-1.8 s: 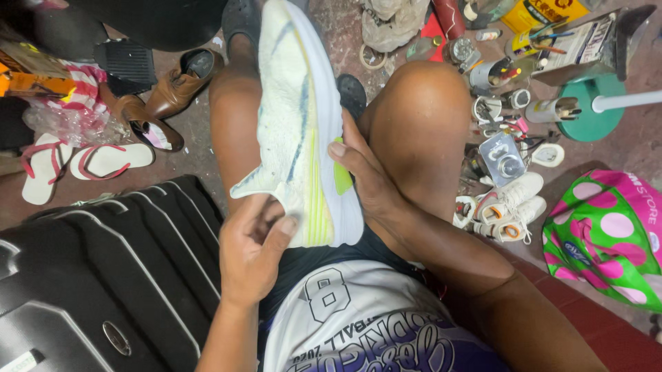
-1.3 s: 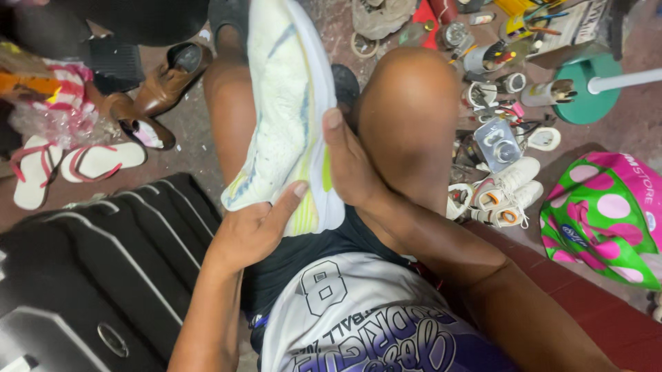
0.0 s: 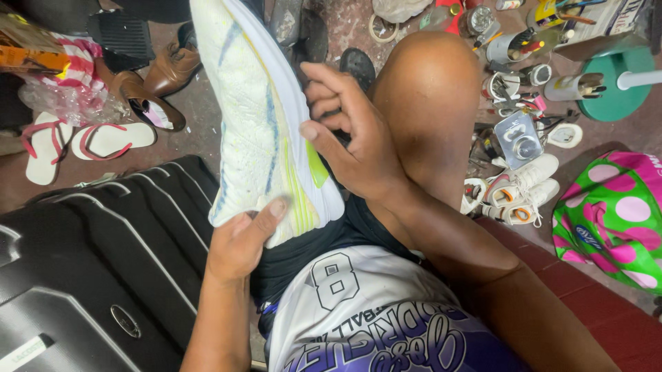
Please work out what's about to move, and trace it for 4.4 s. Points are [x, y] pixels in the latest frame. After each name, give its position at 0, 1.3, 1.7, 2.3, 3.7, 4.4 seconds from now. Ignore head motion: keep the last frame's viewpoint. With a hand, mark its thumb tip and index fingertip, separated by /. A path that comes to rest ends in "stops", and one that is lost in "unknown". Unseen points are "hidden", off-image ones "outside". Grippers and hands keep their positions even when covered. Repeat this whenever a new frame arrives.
white running shoe with lime and blue accents: [267, 126] [309, 151] [304, 150] [312, 170] [296, 220] [307, 212]
left hand: [280, 207]/[286, 179] [322, 224]/[319, 189] [304, 242]/[299, 193] [300, 266]/[298, 197] [267, 177]/[234, 150] [288, 191]/[282, 170]
right hand: [305, 133]/[309, 77] [316, 101]/[340, 57] [349, 110]/[344, 53] [334, 135]/[330, 61] [288, 175]/[288, 154] [296, 157]/[288, 148]

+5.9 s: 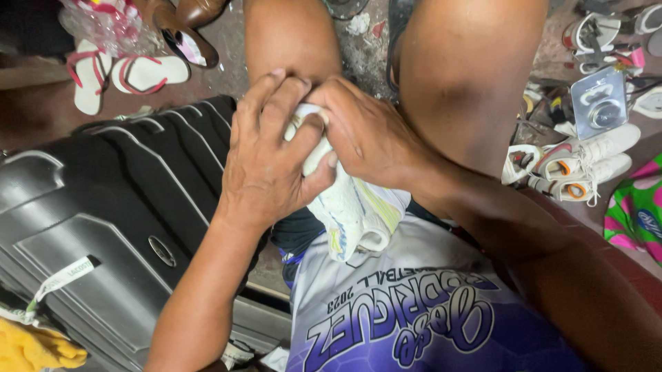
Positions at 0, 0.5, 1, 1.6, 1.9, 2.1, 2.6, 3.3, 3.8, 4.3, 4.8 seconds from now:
white running shoe with lime and blue accents: [341, 184] [342, 183] [349, 179] [348, 175] [347, 181] [349, 183] [348, 182] [342, 181] [340, 181] [353, 171] [361, 170]
left hand: [333, 155]/[317, 122] [322, 164]/[320, 138] [341, 159]/[326, 121] [332, 164]/[317, 143] [336, 166]/[318, 138] [343, 168]/[323, 132] [341, 163]/[320, 131] [329, 168]/[311, 144] [326, 169]/[316, 140] [337, 160]/[344, 144] [350, 147]/[350, 148]
right hand: [326, 118]/[315, 104] [333, 139]/[313, 120] [334, 121]/[317, 113] [334, 142]/[315, 120] [334, 131]/[319, 120] [333, 128]/[320, 119] [323, 126]/[316, 122] [323, 146]/[311, 127] [330, 134]/[320, 129] [357, 133]/[341, 115] [361, 124]/[342, 109]

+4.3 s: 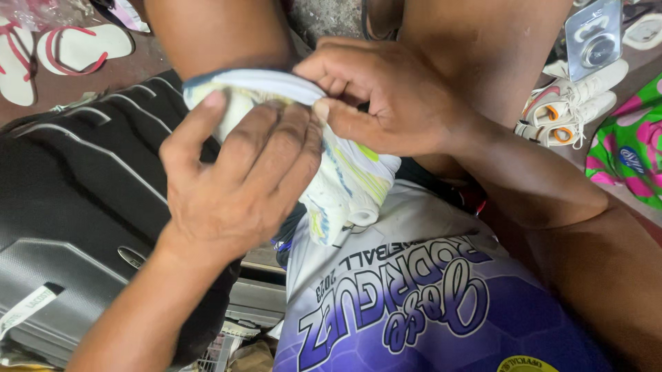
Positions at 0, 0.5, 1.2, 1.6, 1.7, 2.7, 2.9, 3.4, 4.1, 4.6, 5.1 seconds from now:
white running shoe with lime and blue accents: [323, 153] [332, 150] [323, 154] [321, 145] [319, 150] [312, 159] [307, 148] [311, 156] [309, 158] [305, 157] [304, 157]
left hand: [302, 143]/[308, 123] [316, 125]/[316, 125] [323, 132]/[310, 120] [318, 154]/[309, 125] [315, 154]/[308, 120] [310, 147]/[296, 135] [308, 154]/[294, 141] [312, 153]/[309, 119] [301, 160]/[294, 126] [312, 167]/[289, 128] [310, 158]/[286, 127]
right hand: [321, 106]/[300, 86] [325, 94]/[300, 78] [306, 102]/[290, 89] [305, 111]/[290, 97] [304, 114]/[289, 97] [304, 113]/[284, 87] [306, 113]/[286, 88] [311, 125]/[290, 93] [305, 128]/[286, 94] stops

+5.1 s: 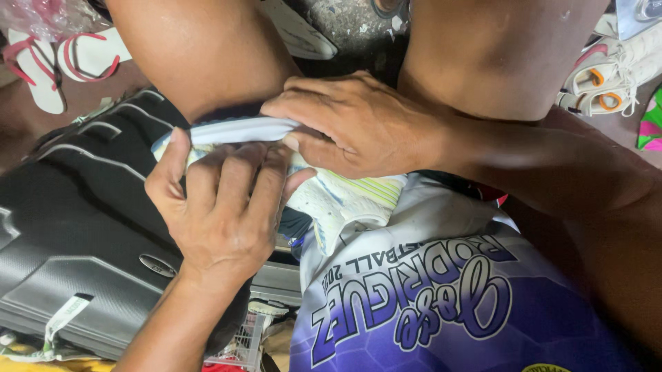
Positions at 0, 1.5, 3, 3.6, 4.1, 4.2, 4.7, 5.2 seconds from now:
white running shoe with lime and blue accents: [300, 170] [294, 174] [311, 181] [299, 182] [294, 177] [294, 176] [294, 182] [293, 191]
left hand: [306, 171]/[276, 142] [320, 185]/[249, 101] [276, 154]/[238, 121] [260, 162]/[220, 128] [264, 162]/[225, 128] [266, 161]/[227, 126] [271, 169]/[225, 120] [249, 177]/[215, 140]
right hand: [294, 140]/[268, 108] [294, 150]/[291, 121] [299, 144]/[281, 125] [308, 207]/[291, 125] [295, 200]/[293, 126] [293, 193]/[294, 128] [298, 182]/[299, 129] [301, 193]/[299, 136]

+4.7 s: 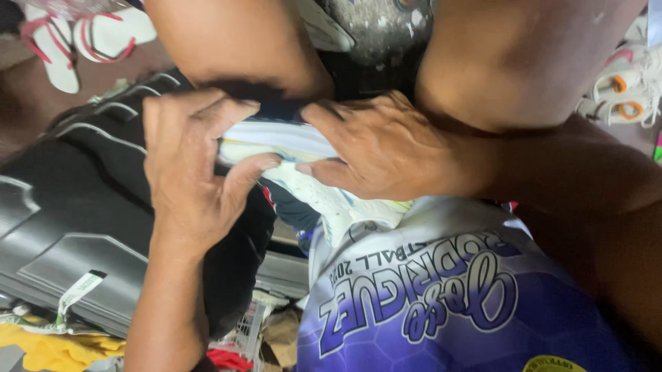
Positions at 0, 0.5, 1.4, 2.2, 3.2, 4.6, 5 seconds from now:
white running shoe with lime and blue accents: [305, 174] [304, 183] [281, 206] [279, 199] [290, 193] [296, 192] [283, 191]
left hand: [282, 160]/[240, 109] [261, 167]/[229, 128] [235, 178]/[136, 92] [232, 156]/[175, 88] [238, 150]/[213, 112] [248, 167]/[224, 131] [204, 162]/[185, 140]
right hand: [309, 173]/[313, 122] [311, 185]/[313, 128] [245, 152]/[248, 129] [249, 141]/[245, 128] [258, 173]/[249, 122] [263, 177]/[256, 125] [287, 157]/[261, 129]

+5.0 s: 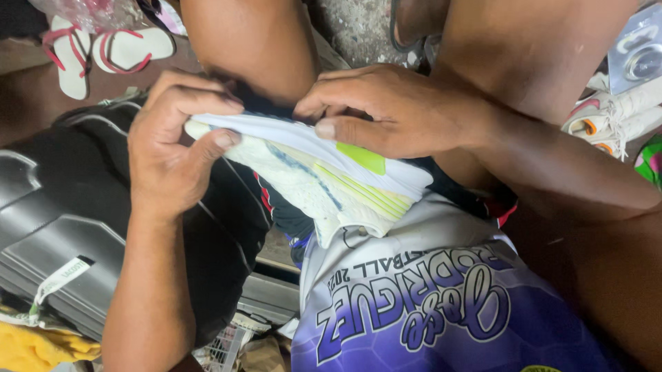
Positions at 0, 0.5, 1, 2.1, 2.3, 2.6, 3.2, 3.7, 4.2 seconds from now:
white running shoe with lime and blue accents: [310, 168] [283, 143] [264, 170] [287, 161] [286, 161] [286, 160] [291, 156] [293, 157] [299, 166]
left hand: [242, 131]/[228, 109] [186, 87]/[171, 58] [171, 80]/[170, 58] [244, 98]/[232, 77] [241, 100]/[230, 80] [243, 101]/[232, 81] [242, 100]/[231, 78] [250, 99]/[240, 83] [261, 109]/[246, 81]
right hand: [320, 135]/[296, 110] [313, 118]/[273, 74] [296, 158]/[268, 109] [300, 158]/[305, 104] [300, 152]/[305, 105] [296, 150]/[306, 110] [308, 160]/[306, 112] [304, 143]/[314, 111] [285, 140]/[290, 101]

